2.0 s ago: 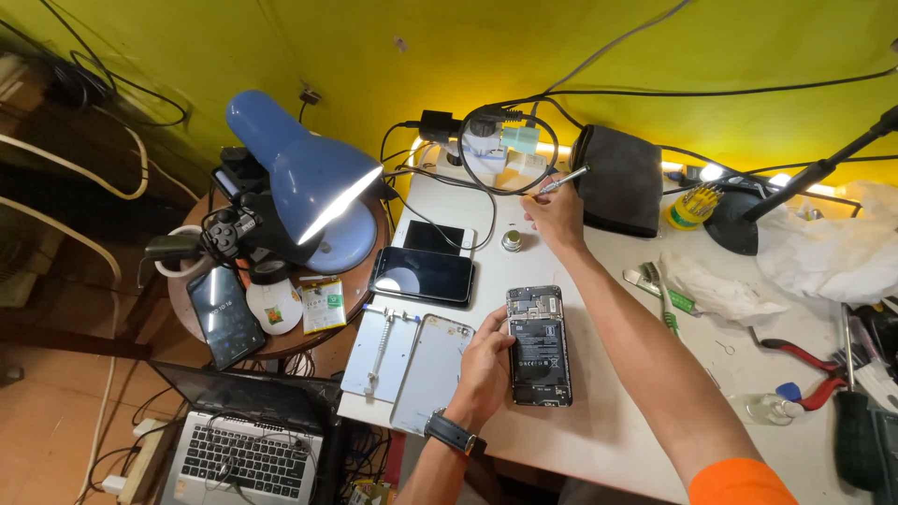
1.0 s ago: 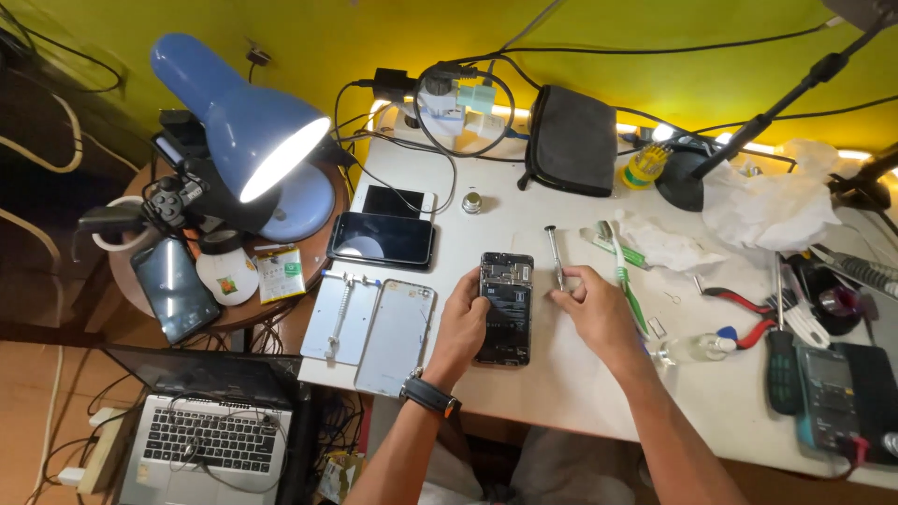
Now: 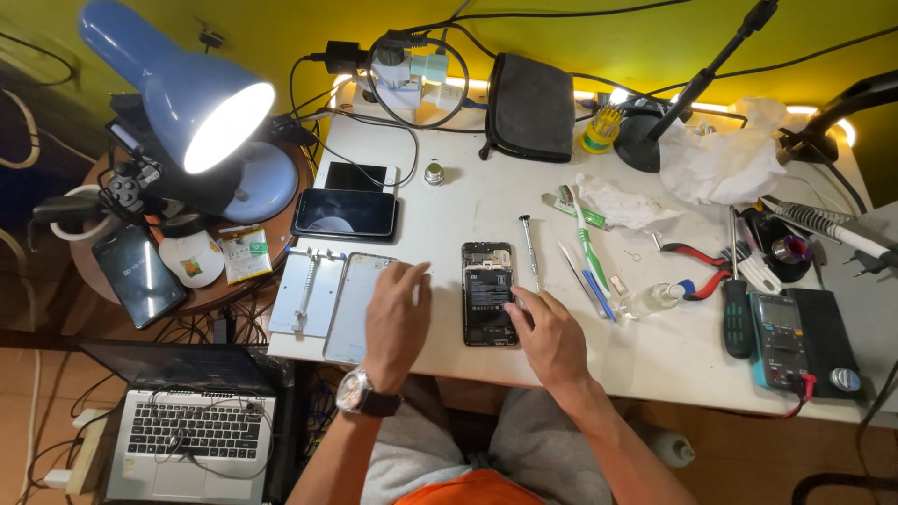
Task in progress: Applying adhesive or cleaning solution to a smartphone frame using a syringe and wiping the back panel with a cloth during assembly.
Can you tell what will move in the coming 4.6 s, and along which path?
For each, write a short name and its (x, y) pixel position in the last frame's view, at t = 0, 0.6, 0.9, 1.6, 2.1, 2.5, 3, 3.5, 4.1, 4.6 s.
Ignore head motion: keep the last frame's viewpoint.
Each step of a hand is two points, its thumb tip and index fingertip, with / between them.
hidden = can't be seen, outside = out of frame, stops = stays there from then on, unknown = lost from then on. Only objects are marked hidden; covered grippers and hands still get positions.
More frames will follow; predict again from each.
opened smartphone with exposed battery: (488, 293) (455, 257) stops
silver phone back cover: (355, 304) (377, 296) (414, 311) (491, 290) (498, 299) (495, 300) (496, 304) (487, 305) stops
left hand: (427, 277)/(429, 267) (384, 309)/(361, 287) (411, 309)/(384, 281) (475, 281)/(483, 268) (498, 307)/(497, 265) (495, 311)/(492, 265) (504, 321)/(494, 265) (485, 318)/(490, 270) (466, 305)/(477, 266) (471, 307)/(478, 266)
right hand: (508, 305)/(513, 290) (489, 323)/(487, 305) (432, 329)/(434, 305) (513, 277)/(522, 261) (511, 270)/(519, 264) (510, 268)/(514, 263) (511, 269)/(510, 256) (505, 268)/(503, 251) (497, 301)/(497, 284) (495, 297)/(493, 291)

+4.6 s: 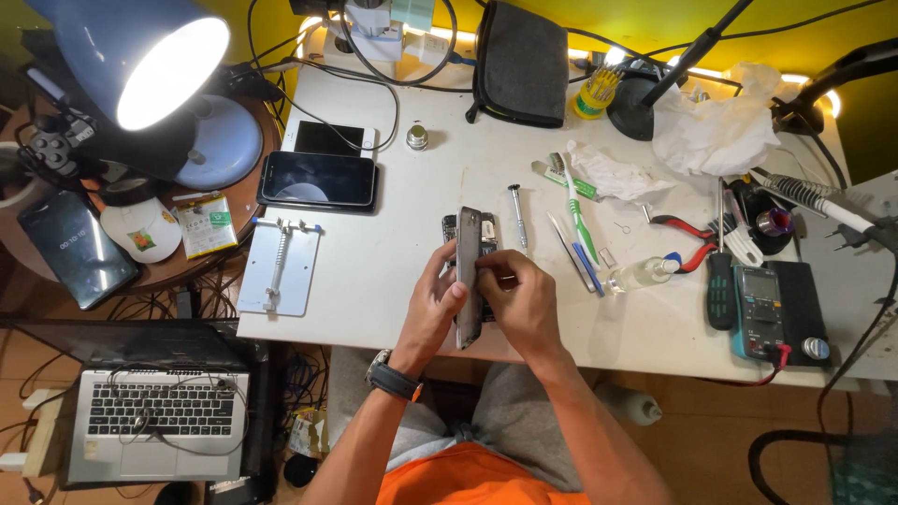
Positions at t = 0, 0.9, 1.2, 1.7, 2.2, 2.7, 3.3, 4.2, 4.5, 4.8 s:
silver phone back cover: (469, 278) (463, 266) (476, 261) (485, 265) stops
silver precision screwdriver: (519, 219) (519, 219) (519, 219) (519, 219) (519, 219) (519, 219) (556, 202) (540, 202) (536, 202) (529, 205)
left hand: (461, 284)/(466, 238) (444, 256)/(467, 234) (454, 259)/(471, 239) (467, 266)/(477, 243) stops
right hand: (483, 271)/(481, 265) (496, 260)/(493, 249) (503, 255)/(507, 243) (518, 253)/(515, 250) (520, 252)/(519, 245) (530, 233)/(537, 219) (546, 220)/(553, 205) (529, 220)/(536, 203) (525, 219)/(533, 202) (523, 220)/(528, 203)

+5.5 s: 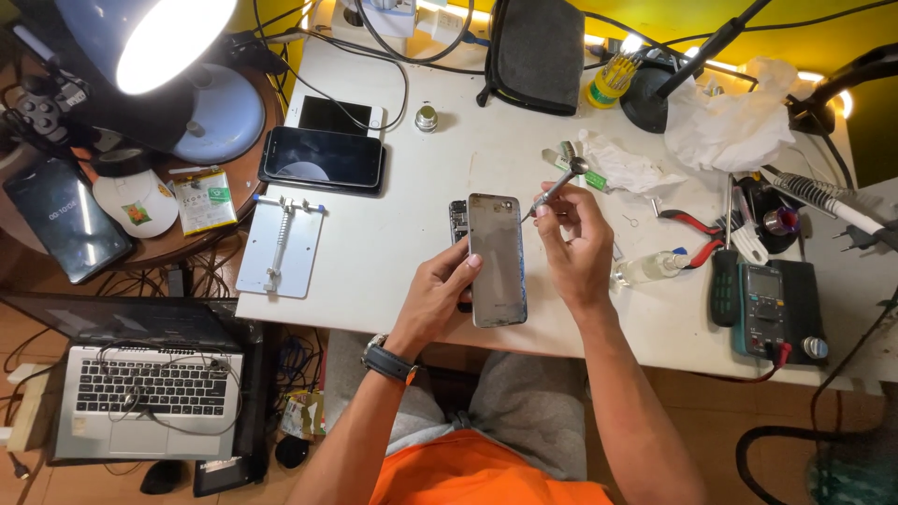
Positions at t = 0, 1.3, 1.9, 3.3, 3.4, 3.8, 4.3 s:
opened smartphone with exposed battery: (459, 227) (483, 253) (491, 250) (564, 229) (565, 229) (562, 231) (494, 226)
silver phone back cover: (497, 260) (410, 248) (408, 247) (481, 234) (479, 233) (478, 234) (455, 234)
silver precision screwdriver: (553, 191) (568, 224) stops
left hand: (479, 257)/(479, 225) (388, 242)/(392, 228) (385, 238)/(394, 224) (452, 231)/(457, 205) (451, 230)/(455, 204) (446, 234)/(453, 209) (447, 238)/(450, 210)
right hand: (541, 207)/(548, 186) (463, 271)/(519, 235) (480, 269)/(524, 233) (598, 225)/(559, 202) (597, 227)/(561, 202) (599, 223)/(551, 206) (474, 252)/(507, 216)

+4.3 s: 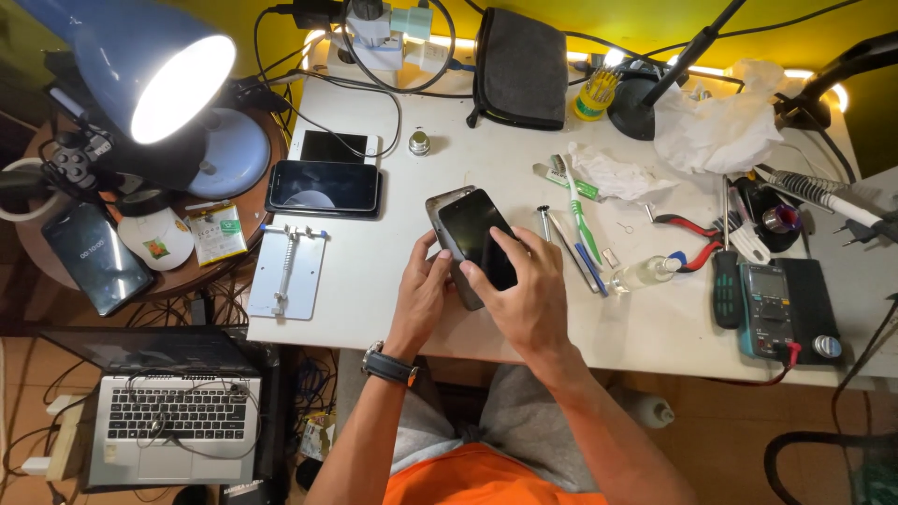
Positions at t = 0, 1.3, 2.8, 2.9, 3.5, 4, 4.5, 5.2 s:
opened smartphone with exposed battery: (481, 240) (493, 209) (414, 228) stops
silver phone back cover: (449, 250) (384, 270) (460, 251) (476, 246) (520, 241) (562, 245) (539, 248) (577, 265)
small clear spray bottle: (651, 271) (651, 271) (651, 271) (651, 271) (651, 271) (651, 271) (656, 314) (702, 346)
left hand: (441, 254)/(444, 227) (353, 289)/(343, 248) (432, 251)/(425, 216) (448, 244)/(443, 213) (497, 231)/(502, 199) (536, 232)/(538, 201) (515, 232)/(523, 201) (553, 233)/(579, 212)
right hand: (465, 266)/(495, 229) (507, 195)/(489, 201) (494, 235)/(512, 215) (526, 261)/(509, 236) (611, 294)/(612, 272) (654, 274)/(708, 256) (685, 307)/(703, 268) (761, 324)/(745, 266)

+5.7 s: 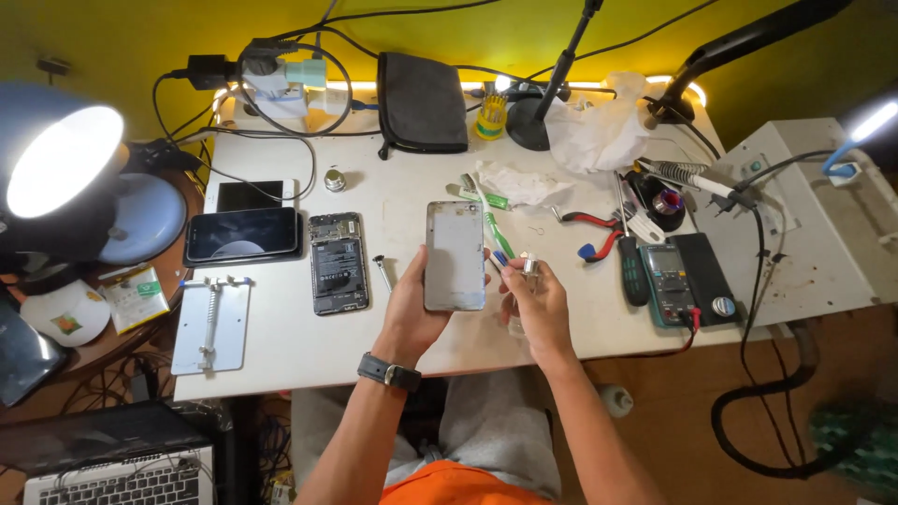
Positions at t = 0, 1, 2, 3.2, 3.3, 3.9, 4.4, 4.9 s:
silver phone back cover: (455, 257) (473, 256) (453, 298) (433, 325) (435, 325) (437, 325) (427, 309) (423, 295)
small clear spray bottle: (523, 296) (527, 278) (527, 275) (514, 287) (516, 287) (516, 287) (521, 291) (522, 292)
left hand: (427, 235)/(452, 235) (468, 255)/(465, 237) (415, 267)/(481, 283) (398, 275)/(466, 306) (400, 276)/(466, 307) (407, 277)/(468, 305) (391, 265)/(458, 283) (382, 252)/(449, 271)
right hand: (507, 270)/(511, 266) (496, 275)/(509, 260) (515, 269)/(513, 246) (498, 288)/(487, 268) (500, 289)/(491, 270) (498, 292)/(492, 268) (503, 295)/(499, 273) (508, 292)/(503, 267)

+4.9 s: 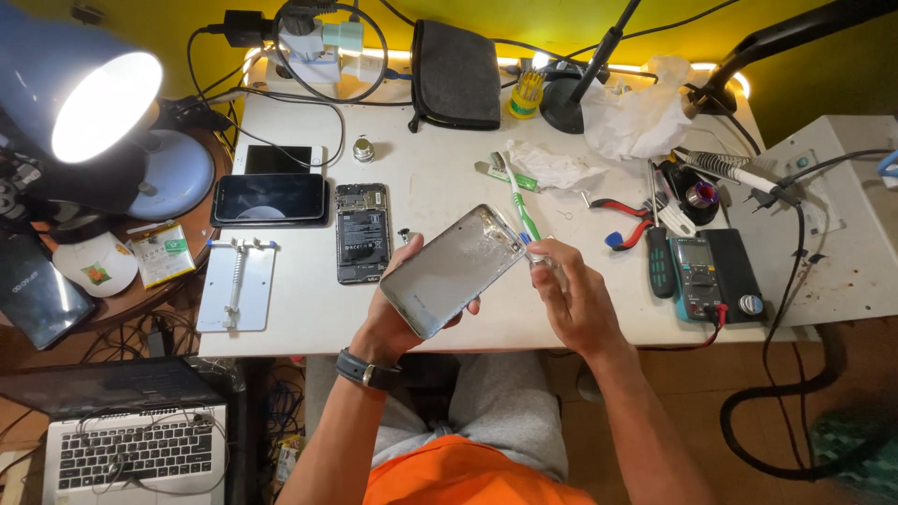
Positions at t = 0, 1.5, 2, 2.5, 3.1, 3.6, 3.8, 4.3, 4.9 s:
silver phone back cover: (452, 271) (466, 216) (457, 235) (453, 267) (438, 264) (480, 222) (464, 241) (421, 269) (444, 281)
small clear spray bottle: (550, 275) (541, 291) (545, 267) (509, 233) (609, 226) stops
small crumpled white tissue: (556, 168) (556, 168) (556, 168) (556, 168) (556, 168) (556, 168) (555, 167) (517, 163) (478, 282)
left hand: (415, 224)/(479, 249) (439, 240)/(438, 203) (417, 243)/(428, 211) (409, 249)/(454, 232) (404, 251)/(451, 236) (445, 204)/(491, 191) (430, 214)/(488, 205) (389, 250)/(447, 233) (417, 254)/(441, 236)
right hand: (538, 273)/(535, 248) (522, 278)/(536, 254) (526, 270)/(534, 242) (498, 237)/(491, 211) (597, 220)/(626, 199) (606, 211)/(617, 196) (543, 194)/(544, 174) (510, 187)/(534, 159) (477, 277)/(484, 292)

